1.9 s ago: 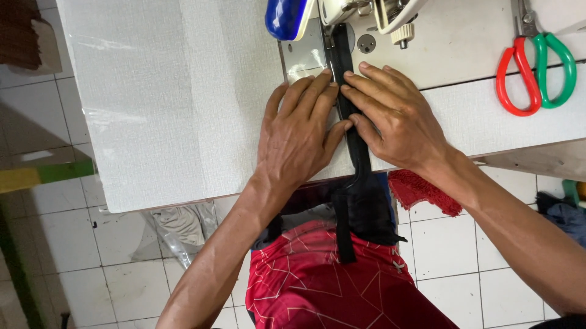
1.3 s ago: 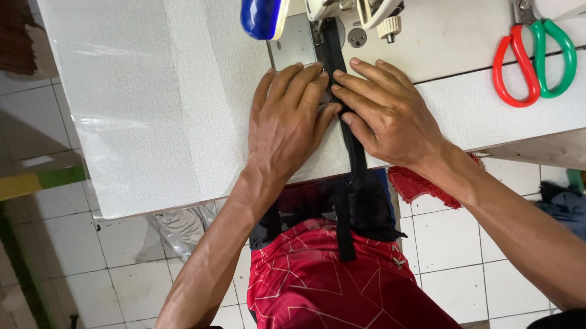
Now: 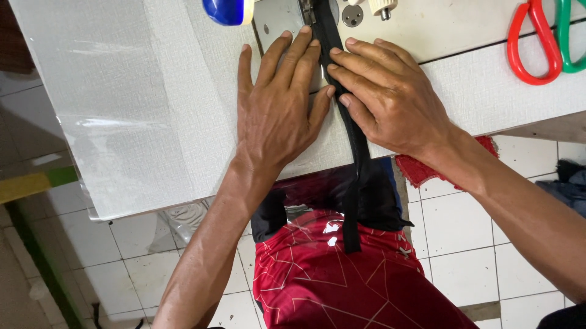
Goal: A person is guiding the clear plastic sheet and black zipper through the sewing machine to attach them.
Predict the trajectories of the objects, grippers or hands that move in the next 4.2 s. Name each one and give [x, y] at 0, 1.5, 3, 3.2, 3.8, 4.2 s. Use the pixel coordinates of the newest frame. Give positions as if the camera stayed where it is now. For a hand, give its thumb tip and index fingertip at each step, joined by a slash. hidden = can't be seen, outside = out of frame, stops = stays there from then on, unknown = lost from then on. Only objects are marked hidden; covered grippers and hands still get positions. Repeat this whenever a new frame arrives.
black zipper: [353, 128] [358, 176] [350, 142] [350, 150] [352, 140] [354, 135]
clear plastic sheet: [298, 133] [294, 207] [287, 151] [287, 153] [292, 150] [296, 144]
left hand: [333, 85]/[316, 43] [320, 311]/[332, 298] [342, 115]/[323, 77] [347, 130]/[320, 78] [346, 128]/[321, 63] [343, 117]/[322, 70]
right hand: [342, 92]/[330, 69] [338, 131]/[328, 93] [344, 155]/[336, 109] [345, 154]/[334, 106] [348, 135]/[336, 101] [346, 129]/[337, 97]

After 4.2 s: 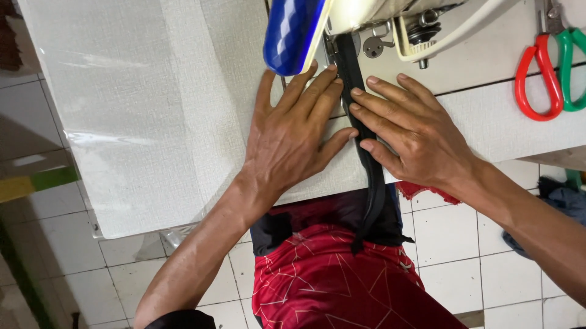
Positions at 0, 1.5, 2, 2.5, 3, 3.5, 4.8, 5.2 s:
black zipper: [367, 144] [362, 130] [360, 140] [380, 179] [376, 176] [370, 169] [364, 133] [364, 138]
clear plastic sheet: [311, 151] [306, 150] [301, 160] [314, 222] [312, 194] [306, 171] [299, 146] [301, 148]
left hand: [360, 127]/[341, 81] [358, 134]/[335, 80] [305, 231]/[266, 206] outside [334, 311]/[341, 292] [322, 280]/[324, 270] [361, 145]/[340, 87] [358, 140]/[341, 81]
right hand: [359, 138]/[352, 107] [359, 141]/[350, 106] [354, 152]/[347, 115] [364, 154]/[362, 105] [357, 150]/[349, 121] [356, 163]/[347, 126] [360, 162]/[351, 118] [362, 150]/[352, 112]

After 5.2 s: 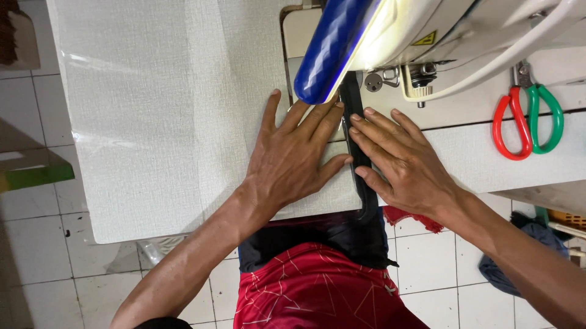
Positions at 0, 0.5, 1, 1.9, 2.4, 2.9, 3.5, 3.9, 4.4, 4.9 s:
black zipper: [359, 155] [361, 156] [362, 156] [362, 157] [359, 151] [359, 169] [363, 167] [359, 160] stops
clear plastic sheet: [302, 160] [305, 158] [306, 157] [305, 162] [300, 158] [300, 182] [307, 167] [302, 158] [296, 164] [296, 154]
left hand: [353, 157]/[342, 104] [355, 149]/[344, 114] [359, 163]/[343, 105] [353, 179]/[341, 141] [299, 244]/[287, 218] [304, 303]/[310, 317] [303, 277]/[314, 275] [302, 265]/[309, 272] [355, 155]/[345, 111] [358, 155]/[339, 100]
right hand: [356, 167]/[350, 132] [358, 166]/[352, 133] [357, 166]/[353, 133] [355, 167]/[352, 133] [353, 162]/[362, 128] [360, 167]/[359, 123] [349, 169]/[354, 140] [348, 180]/[343, 138] [345, 190]/[339, 147] [353, 176]/[345, 132]

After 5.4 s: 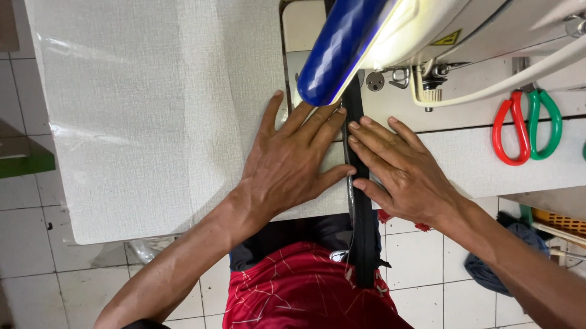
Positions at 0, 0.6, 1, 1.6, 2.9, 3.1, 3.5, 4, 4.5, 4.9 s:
black zipper: [360, 174] [365, 176] [365, 172] [361, 170] [354, 165] [357, 163] [358, 157] [361, 145] [361, 152] [362, 155]
clear plastic sheet: [300, 169] [304, 171] [304, 166] [302, 175] [293, 158] [298, 157] [298, 156] [304, 153] [303, 159] [304, 160]
left hand: [358, 168]/[344, 109] [363, 167]/[346, 114] [364, 168]/[348, 108] [358, 161]/[341, 103] [341, 233]/[337, 255] [334, 230]/[333, 251] [340, 259]/[356, 253] [378, 168]/[360, 109] [375, 179]/[348, 118] [373, 172]/[350, 115]
right hand: [353, 179]/[349, 138] [357, 177]/[353, 141] [357, 176]/[353, 140] [355, 180]/[352, 139] [347, 191]/[349, 157] [346, 190]/[351, 158] [341, 209]/[342, 154] [348, 206]/[344, 162] [358, 191]/[353, 145] [356, 184]/[354, 140]

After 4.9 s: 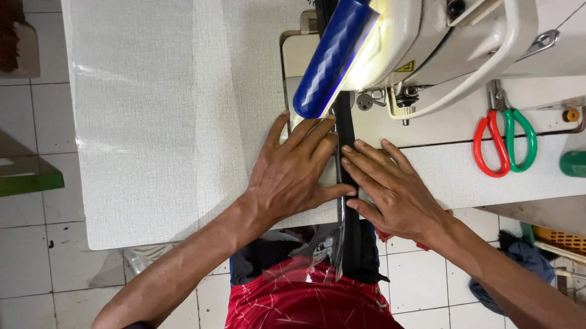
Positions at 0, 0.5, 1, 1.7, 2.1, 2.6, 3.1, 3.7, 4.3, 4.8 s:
black zipper: [348, 174] [350, 176] [351, 174] [352, 171] [353, 175] [357, 168] [354, 164] [353, 161] [349, 156] [358, 150]
clear plastic sheet: [295, 178] [297, 179] [299, 174] [302, 174] [303, 174] [305, 170] [304, 166] [305, 160] [303, 163] [305, 158]
left hand: [357, 189]/[335, 138] [359, 188]/[339, 134] [357, 182]/[339, 131] [364, 182]/[342, 129] [360, 183]/[338, 144] [359, 174]/[341, 146] [354, 164]/[336, 144] [352, 168]/[343, 136] [350, 234]/[340, 182] [353, 188]/[356, 181]
right hand: [344, 200]/[340, 161] [348, 190]/[345, 151] [347, 188]/[343, 155] [350, 188]/[347, 155] [350, 190]/[346, 156] [352, 188]/[348, 155] [350, 189]/[347, 157] [351, 188]/[349, 156] [352, 191]/[350, 160] [364, 185]/[359, 178]

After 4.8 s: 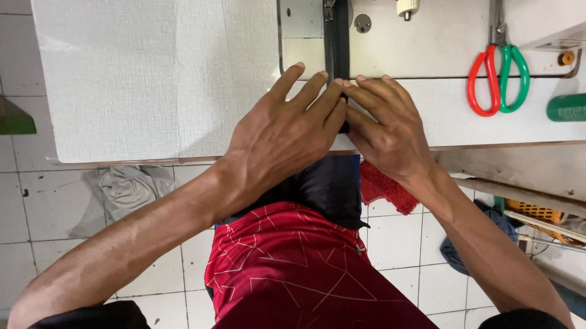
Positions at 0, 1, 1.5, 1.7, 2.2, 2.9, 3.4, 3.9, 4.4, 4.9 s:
black zipper: [341, 71] [346, 66] [344, 69] [344, 68] [346, 62] [347, 61] [347, 58] [349, 51] [349, 50] [348, 46]
clear plastic sheet: [284, 78] [289, 64] [290, 64] [290, 65] [291, 60] [291, 58] [293, 54] [295, 49] stops
left hand: [333, 109]/[335, 101] [337, 117]/[339, 84] [344, 112]/[338, 76] [344, 110]/[337, 69] [342, 106]/[337, 59] [338, 104]/[337, 51] [341, 107]/[338, 56] [340, 98]/[342, 62] [350, 116]/[344, 57] [349, 109]/[342, 62]
right hand: [345, 117]/[340, 106] [336, 133]/[340, 111] [341, 123]/[340, 100] [340, 123]/[342, 97] [339, 124]/[343, 85] [338, 134]/[344, 88] [336, 132]/[345, 84] stops

